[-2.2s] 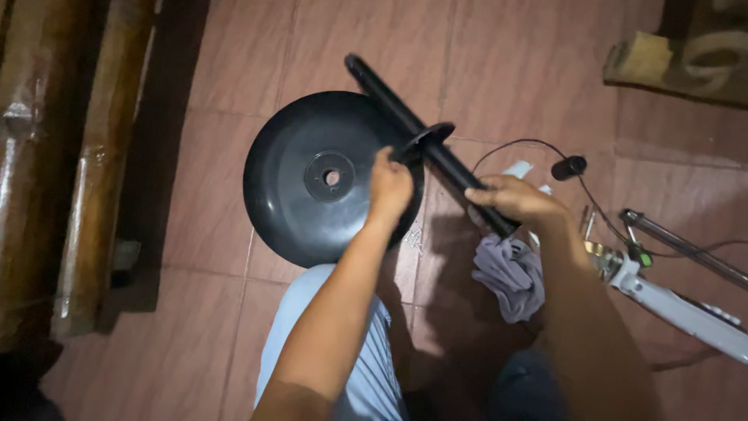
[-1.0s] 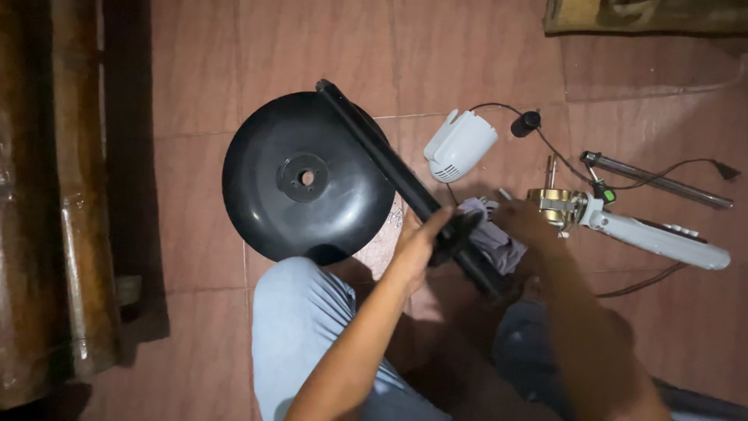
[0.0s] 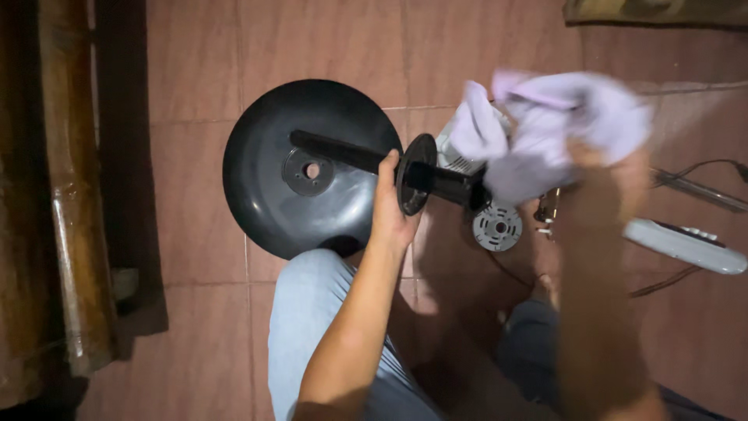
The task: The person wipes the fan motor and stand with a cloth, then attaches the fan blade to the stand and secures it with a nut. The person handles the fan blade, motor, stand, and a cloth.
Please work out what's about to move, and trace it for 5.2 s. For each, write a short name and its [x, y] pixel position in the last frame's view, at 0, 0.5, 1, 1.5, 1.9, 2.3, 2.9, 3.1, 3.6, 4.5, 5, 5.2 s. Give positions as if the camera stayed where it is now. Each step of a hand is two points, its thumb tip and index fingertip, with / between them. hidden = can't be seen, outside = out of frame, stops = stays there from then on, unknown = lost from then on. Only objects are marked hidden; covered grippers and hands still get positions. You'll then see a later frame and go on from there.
black fan stand pole: [392, 165] [393, 166] [356, 149] [354, 135] [347, 138] [361, 117] [351, 130] [358, 134] [352, 130] [351, 127] [376, 126] [370, 126]
black plastic collar ring: [416, 174] [415, 184] [411, 174] [430, 186] [421, 161] [422, 174] [422, 196] [413, 199] [400, 205] [417, 196] [440, 199] [436, 197]
lavender cloth: [549, 129] [453, 150] [437, 236] [508, 130] [397, 192] [439, 207] [460, 177] [470, 144] [429, 165] [467, 166] [504, 214] [501, 239]
left hand: [392, 157]/[418, 149] [400, 157]/[410, 153] [387, 152]/[383, 145] [409, 158]/[398, 149] [405, 163]/[391, 150] [430, 170]/[415, 155] [399, 163]/[392, 146] [399, 158]/[394, 143] [387, 152]/[382, 139] [397, 158]/[390, 140] [420, 162]/[410, 147] [415, 160]/[406, 149]
right hand: [576, 135]/[590, 86] [464, 176]/[454, 167] [424, 215]/[413, 213] [484, 174]/[476, 172] [443, 227]/[426, 209] [469, 177]/[451, 181] [456, 188]/[450, 182] [432, 204]/[436, 193] [472, 192]/[459, 174] [488, 163]/[473, 163] [506, 220]/[517, 209] [500, 198]/[497, 196]

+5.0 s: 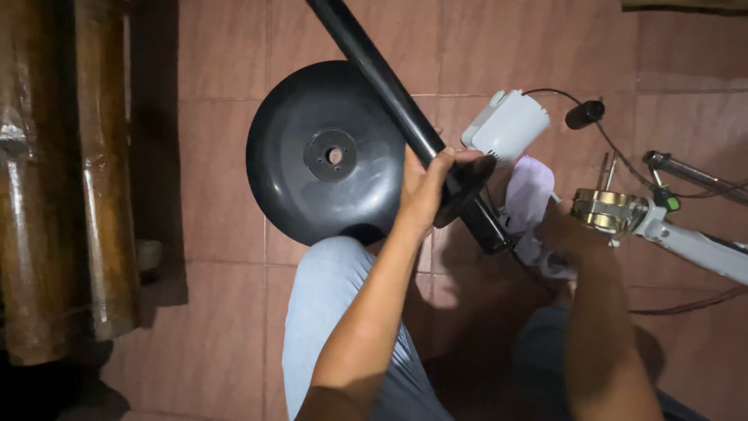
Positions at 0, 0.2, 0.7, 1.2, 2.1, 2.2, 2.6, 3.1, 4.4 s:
black fan stand pole: [404, 111] [398, 111] [412, 98] [391, 104] [422, 102] [420, 102] [429, 101] [402, 101] [505, 101]
black plastic collar ring: [465, 191] [461, 188] [470, 186] [454, 180] [469, 183] [464, 183] [468, 169] [424, 127] [430, 149]
lavender cloth: [529, 210] [530, 235] stops
left hand: [447, 151]/[438, 135] [443, 148]/[433, 136] [466, 142]/[450, 133] [431, 133]/[435, 132] [443, 135]/[462, 136] [443, 137]/[462, 137] [442, 133]/[462, 133] [412, 140]/[390, 134] [416, 144]/[417, 158]
right hand: [530, 217]/[541, 207] [528, 193]/[524, 191] [459, 211]/[466, 170] [479, 210]/[486, 178] [505, 171]/[497, 172] [507, 173]/[493, 184] [462, 191]/[462, 168] [447, 196]/[437, 145] [599, 219]/[572, 164]

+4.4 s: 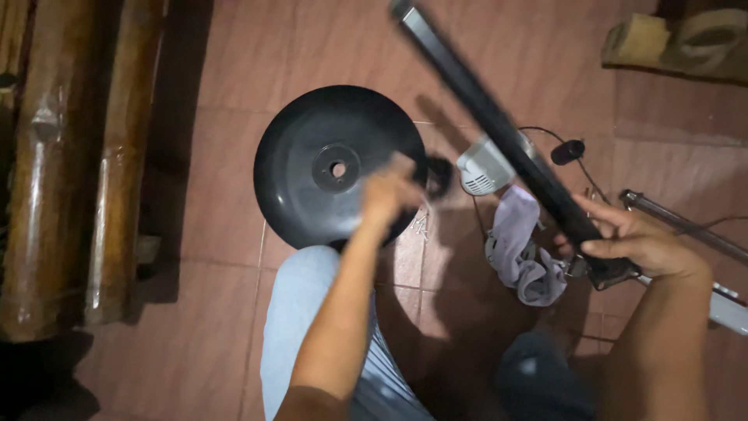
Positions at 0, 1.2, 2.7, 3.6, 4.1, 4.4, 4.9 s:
black fan stand pole: [505, 138] [394, 95] [283, 90] [282, 99] [292, 98] [297, 91] [294, 92]
black plastic collar ring: [435, 177] [414, 237] stops
left hand: [420, 168]/[421, 182] [352, 176]/[357, 170] [334, 212]/[319, 193] [337, 203]/[323, 184] [336, 204]/[319, 182] [310, 207]/[286, 199] [259, 232]/[287, 241]
right hand: [585, 253]/[564, 200] [369, 188]/[374, 155] [294, 176]/[304, 156] [297, 176]/[304, 154] [314, 173]/[310, 144] [336, 161]/[331, 143] [300, 174]/[309, 152]

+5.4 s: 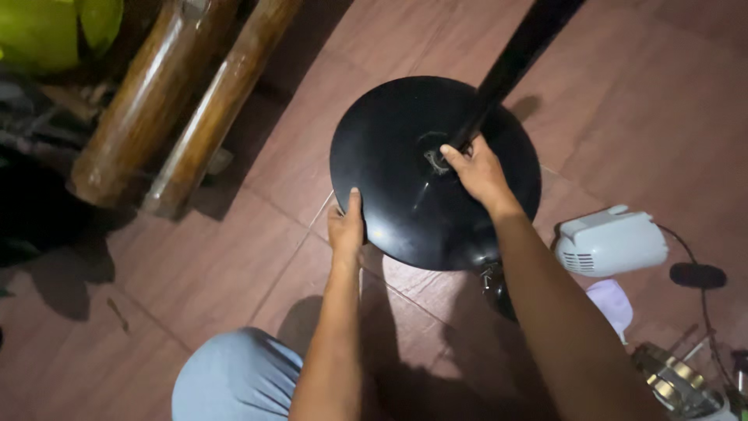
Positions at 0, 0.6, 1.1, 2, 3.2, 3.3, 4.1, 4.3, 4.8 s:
black fan stand pole: [512, 64] [567, 74] [550, 77] [454, 74] [440, 83] [440, 83] [432, 80] stops
round black fan base: [435, 167] [453, 153] [440, 154] [436, 162] stops
small silver screw: hidden hidden hidden hidden [427, 196] [427, 197] [466, 185] stops
left hand: [355, 188]/[357, 199] [379, 163]/[373, 173] [356, 182]/[352, 199] [478, 282]/[486, 262] [425, 204]/[423, 194] [427, 206]/[424, 195] [440, 152]/[422, 129] stops
right hand: [445, 150]/[459, 128] [487, 133]/[495, 113] [469, 152]/[477, 128] [438, 167]/[455, 149] [456, 170]/[455, 169] [448, 191]/[445, 193] [472, 181]/[468, 181] stops

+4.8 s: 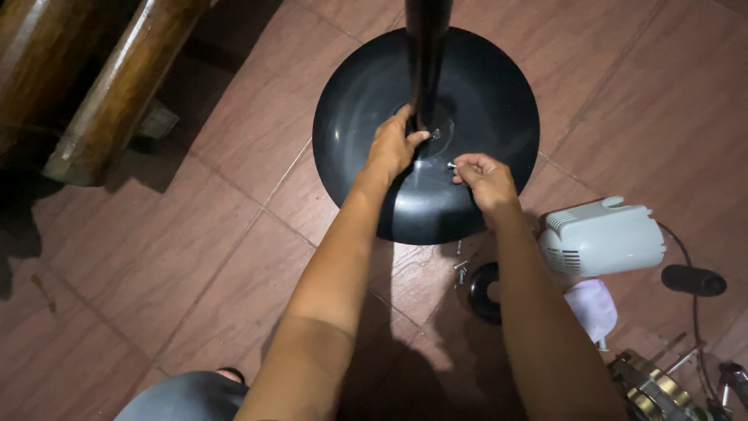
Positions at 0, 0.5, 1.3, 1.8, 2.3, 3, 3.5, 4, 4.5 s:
black fan stand pole: [425, 47] [429, 48] [433, 48] [437, 53] [434, 55] [431, 61] [422, 69] stops
left hand: [427, 135]/[413, 104] [398, 145]/[394, 114] [423, 137]/[415, 102] [387, 132]/[391, 109] [407, 142]/[411, 115] [414, 148]/[407, 119] [409, 147]/[406, 128] [435, 170]/[438, 166] [436, 166]/[437, 177]

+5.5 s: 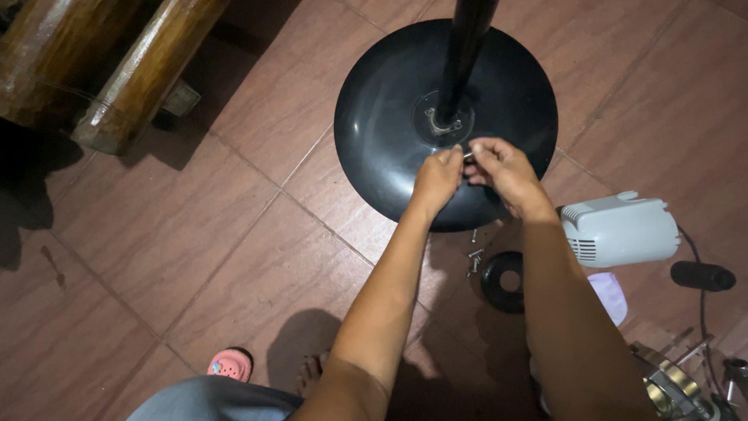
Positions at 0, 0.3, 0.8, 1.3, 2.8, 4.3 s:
black fan stand pole: [464, 47] [464, 47] [464, 47] [464, 47] [501, 37] [501, 40]
small silver screw: [467, 154] [470, 158] [477, 148] [480, 137] hidden [448, 132]
left hand: [460, 145]/[462, 172] [460, 147]/[460, 164] [447, 138]/[450, 162] [429, 145]/[426, 151] [495, 90]/[474, 75] [405, 119]/[406, 115]
right hand: [477, 151]/[471, 151] [475, 155]/[471, 152] [480, 146]/[482, 145] [481, 135]/[481, 134] [462, 124]/[462, 124] [455, 130]/[469, 125]

